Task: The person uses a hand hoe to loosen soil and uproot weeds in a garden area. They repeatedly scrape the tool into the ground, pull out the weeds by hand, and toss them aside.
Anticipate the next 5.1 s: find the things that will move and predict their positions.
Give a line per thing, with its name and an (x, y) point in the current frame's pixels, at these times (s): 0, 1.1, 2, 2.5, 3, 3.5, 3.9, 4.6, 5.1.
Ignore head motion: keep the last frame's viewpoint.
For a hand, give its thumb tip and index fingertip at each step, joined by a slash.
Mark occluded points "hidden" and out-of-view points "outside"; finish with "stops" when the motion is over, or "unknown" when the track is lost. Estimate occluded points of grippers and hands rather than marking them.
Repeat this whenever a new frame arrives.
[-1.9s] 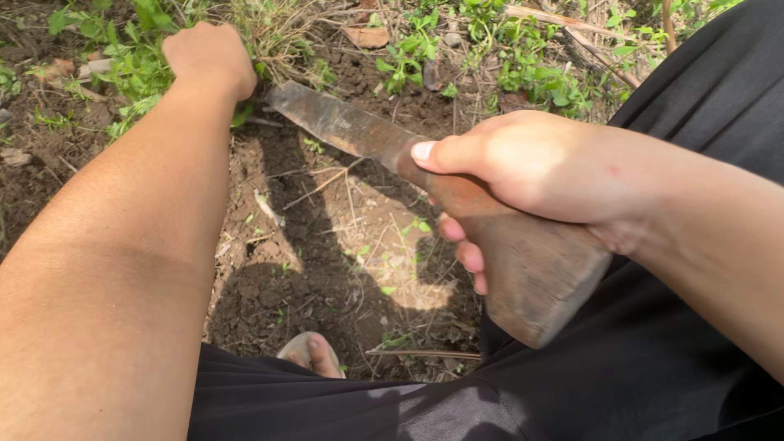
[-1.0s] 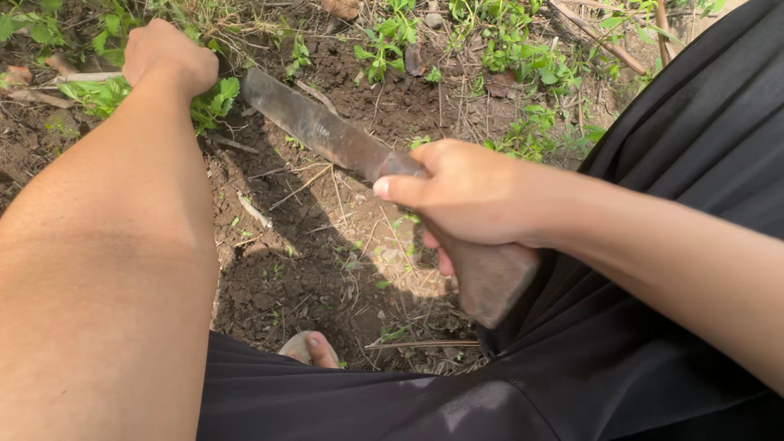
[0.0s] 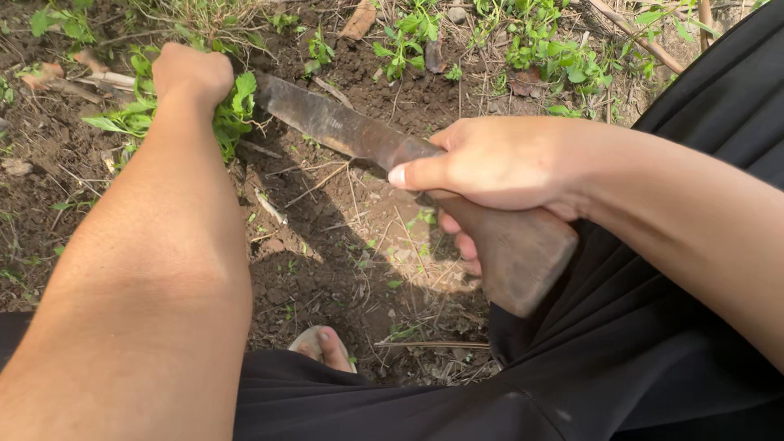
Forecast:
machete with wooden handle: (404, 156) (434, 136) (356, 223) (341, 229) (376, 223) (308, 261) (285, 251) (284, 223) (330, 234)
large bunch of leafy weeds and dry grass: (196, 98) outside (157, 252) (152, 245) (96, 278) (62, 251) (67, 267) (126, 251) (107, 235)
left hand: (211, 65)/(195, 70) outside (183, 238)/(150, 245) (150, 230)/(138, 236) (60, 250)/(45, 270) (117, 201)/(90, 195) (129, 221)/(101, 217) (94, 241)/(96, 240) (101, 200)/(75, 214)
right hand: (383, 177)/(416, 197) (429, 160)/(492, 172) (350, 230)/(392, 237) (334, 232)/(384, 239) (387, 237)/(432, 227) (308, 263)/(361, 276) (293, 244)/(362, 261) (292, 249)/(313, 206) (330, 255)/(379, 250)

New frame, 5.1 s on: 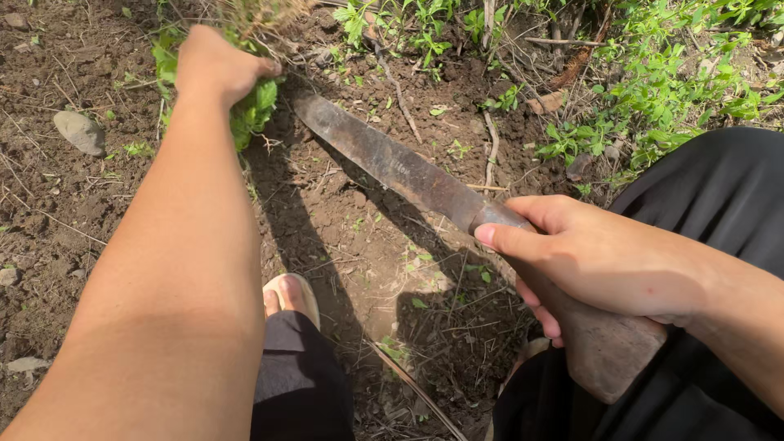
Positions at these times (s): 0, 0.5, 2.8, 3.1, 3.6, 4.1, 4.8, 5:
large bunch of leafy weeds and dry grass: (239, 92) (240, 122) hidden hidden hidden hidden hidden hidden
left hand: (267, 66)/(238, 60) (293, 78)/(290, 75) unknown
right hand: (465, 226)/(492, 255) (459, 212)/(475, 241) unknown

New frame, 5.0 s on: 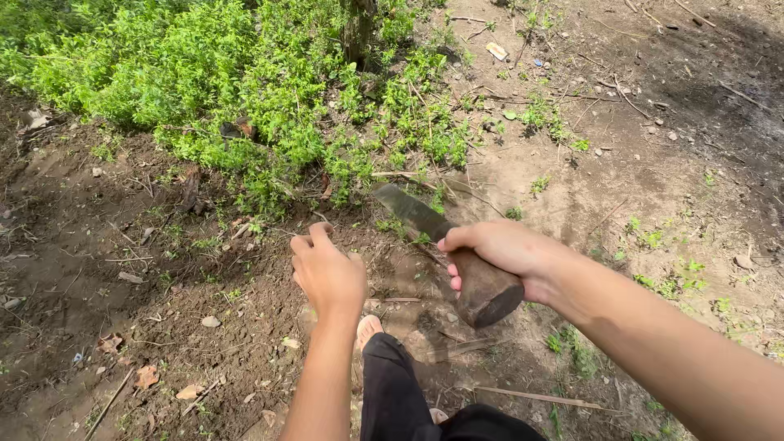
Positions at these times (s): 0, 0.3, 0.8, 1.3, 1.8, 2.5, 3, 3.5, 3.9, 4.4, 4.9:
machete with wooden handle: (443, 235) (432, 196) (436, 71) (495, 75) (536, 130) (480, 154) (446, 183) (453, 182) (458, 184) (453, 204) (463, 188)
brown fibrous piece of bark: hidden hidden hidden hidden hidden (425, 212) (410, 225) (429, 241) (440, 238) stops
left hand: (356, 258)/(329, 228) (339, 208)/(332, 192) (365, 108)/(335, 91) (437, 127)/(403, 125) (495, 198)/(471, 210) (445, 221)/(441, 230) (406, 242)/(406, 250) (398, 265)/(399, 277) (401, 267)/(398, 275) (393, 278)/(390, 283) (405, 250)/(401, 261)
right hand: (448, 244)/(451, 251) (432, 202)/(434, 209) (435, 79)/(440, 87) (500, 80)/(507, 85) (542, 128)/(549, 130) (490, 153)/(491, 154) (454, 183)/(454, 184) (460, 182)/(459, 181) (461, 186)/(468, 182) (453, 204)/(460, 202) (463, 186)/(473, 182)

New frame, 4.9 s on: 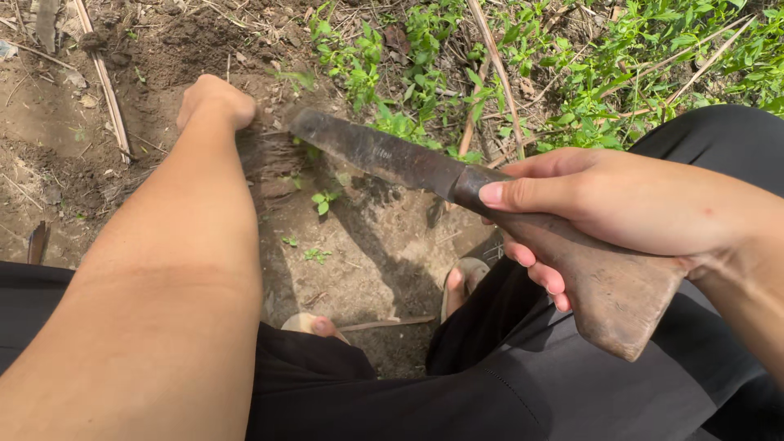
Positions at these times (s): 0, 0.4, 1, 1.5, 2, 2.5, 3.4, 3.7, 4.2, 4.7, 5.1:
machete with wooden handle: (466, 186) (428, 184) (428, 173) (406, 209) (476, 187) (436, 187) (449, 142) (472, 151) (531, 118) (560, 141) (505, 145)
small bunch of green weeds: (229, 138) (238, 146) (252, 157) (199, 106) (301, 126) (276, 133) (314, 132) (312, 132) (322, 130) (317, 127) (312, 63)
left hand: (261, 111)/(231, 110) (253, 117)/(237, 117) (249, 120)/(237, 123) (215, 44)/(209, 53) (291, 67)/(265, 76) (262, 78)/(251, 76) (271, 59)/(257, 62) (278, 87)/(265, 95) (301, 60)/(285, 67) (309, 12)/(298, 17) (337, 32)/(316, 15)
right hand: (476, 184)/(503, 229) (443, 182)/(455, 220) (427, 169)/(444, 200) (422, 229)/(448, 233) (486, 188)/(502, 234) (433, 184)/(441, 232) (447, 157)/(476, 169) (482, 149)/(498, 188) (513, 134)/(532, 155) (549, 141)/(554, 179) (521, 146)/(519, 195)

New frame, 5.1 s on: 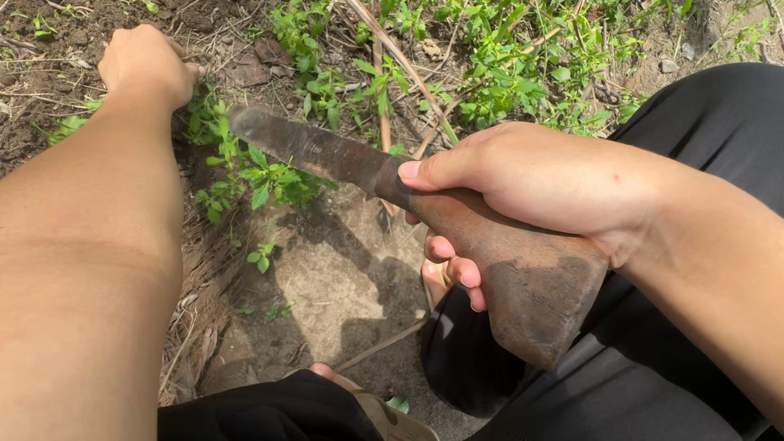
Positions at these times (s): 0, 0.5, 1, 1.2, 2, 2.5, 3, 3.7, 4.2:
machete with wooden handle: (398, 180) (339, 192) (352, 155) (345, 205) (463, 180) (457, 215) (392, 239) (402, 235) (403, 207)
small bunch of green weeds: (196, 116) (220, 129) (217, 118) (217, 118) (254, 118) (139, 120) (228, 178) stops
left hand: (206, 74)/(176, 63) (204, 79)/(190, 71) (210, 85)/(195, 85) (206, 92)/(195, 101) (239, 84)/(230, 75) (253, 128)/(238, 112) (251, 135)/(228, 125) (247, 136)/(214, 130) (241, 130)/(207, 131)
right hand: (415, 175)/(434, 227) (351, 177)/(362, 219) (348, 129)/(360, 171) (345, 204)/(373, 248) (472, 171)/(527, 253) (463, 199)/(502, 261) (389, 257)/(427, 264) (397, 260)/(433, 254) (400, 202)/(435, 242)

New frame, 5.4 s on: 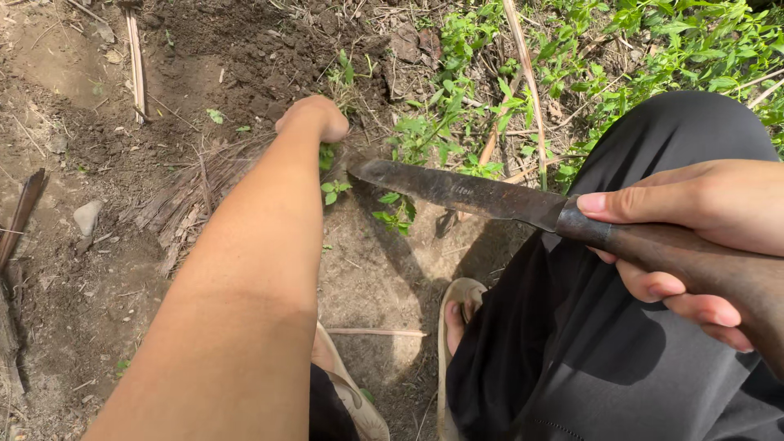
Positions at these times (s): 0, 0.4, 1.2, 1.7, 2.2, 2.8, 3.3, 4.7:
machete with wooden handle: (570, 217) (516, 249) (520, 224) (590, 222) (564, 211) (525, 236) (546, 189) (524, 348)
small bunch of green weeds: (326, 157) (318, 176) (276, 153) (331, 199) (330, 200) (300, 207) (223, 97) (364, 185)
left hand: (326, 129)/(321, 124) (318, 148)/(318, 146) (295, 136)/(295, 145) (345, 192)/(323, 184) (329, 182)/(328, 186) (327, 175)/(298, 180) (268, 59)/(224, 77) (385, 161)/(374, 154)
right hand: (572, 193)/(624, 259) (515, 254)/(543, 284) (513, 246)/(546, 231) (600, 221)/(618, 236) (581, 199)/(635, 242) (532, 260)/(569, 247) (546, 206)/(590, 234) (519, 357)/(529, 402)

